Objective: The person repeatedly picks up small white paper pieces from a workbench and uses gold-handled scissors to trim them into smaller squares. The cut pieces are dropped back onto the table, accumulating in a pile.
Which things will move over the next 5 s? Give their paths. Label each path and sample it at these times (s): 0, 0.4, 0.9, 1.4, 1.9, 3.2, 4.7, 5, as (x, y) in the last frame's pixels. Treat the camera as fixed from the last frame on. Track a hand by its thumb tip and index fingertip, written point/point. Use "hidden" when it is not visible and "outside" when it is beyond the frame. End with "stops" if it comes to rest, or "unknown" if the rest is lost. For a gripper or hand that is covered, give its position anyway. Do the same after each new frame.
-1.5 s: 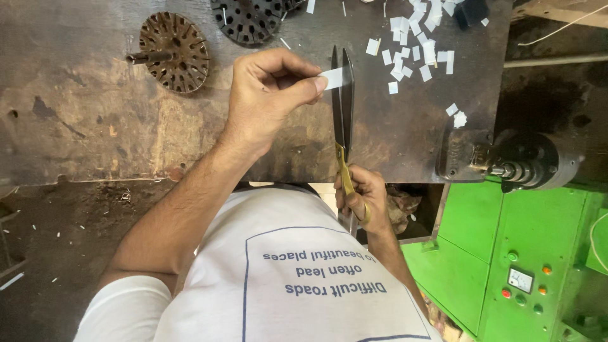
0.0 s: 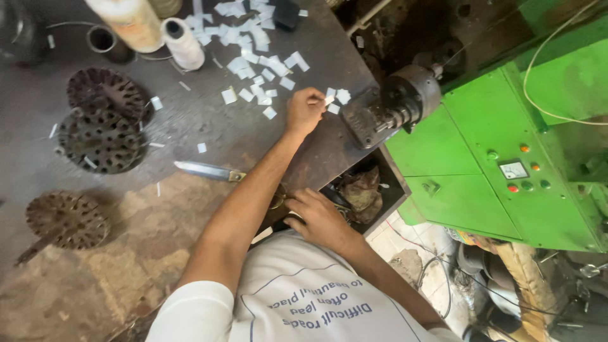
small white paper piece: (326, 100) (220, 143) (180, 227) (186, 215) (195, 216) (199, 205) (161, 167) (159, 168)
white thread spool: (183, 46) (183, 46) (183, 46) (183, 46) (183, 46) (183, 46) (160, 49) (129, 47)
left hand: (324, 102)/(325, 99) (218, 149)/(215, 149) (179, 234)/(173, 234) (188, 220)/(183, 216) (195, 219)/(188, 214) (196, 208)/(195, 196) (161, 169)/(158, 164) (160, 170)/(158, 164)
right hand: (288, 225)/(287, 207) (311, 134)/(328, 114) (284, 84)/(282, 75) (266, 99)/(270, 89) (274, 110)/(278, 105) (310, 190)/(299, 184) (162, 73)/(168, 38) (141, 77)/(144, 39)

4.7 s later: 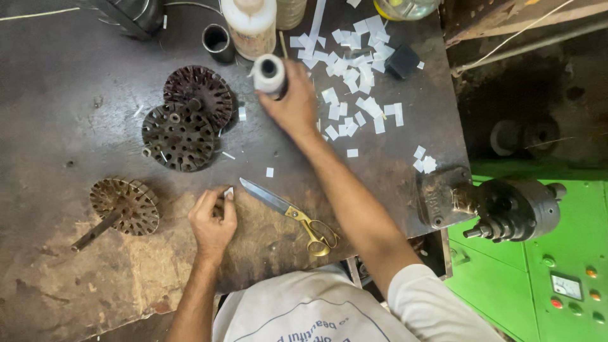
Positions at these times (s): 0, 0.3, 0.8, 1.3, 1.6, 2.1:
small white paper piece: (229, 193) (227, 192) (230, 188) (230, 189) (229, 189) (228, 176)
white thread spool: (270, 76) (242, 69) (249, 67) stops
right hand: (260, 94)/(280, 62) (241, 97)/(257, 59) (314, 74)/(320, 63) (310, 82)/(316, 76) (346, 51)/(343, 43) (364, 56)/(363, 48)

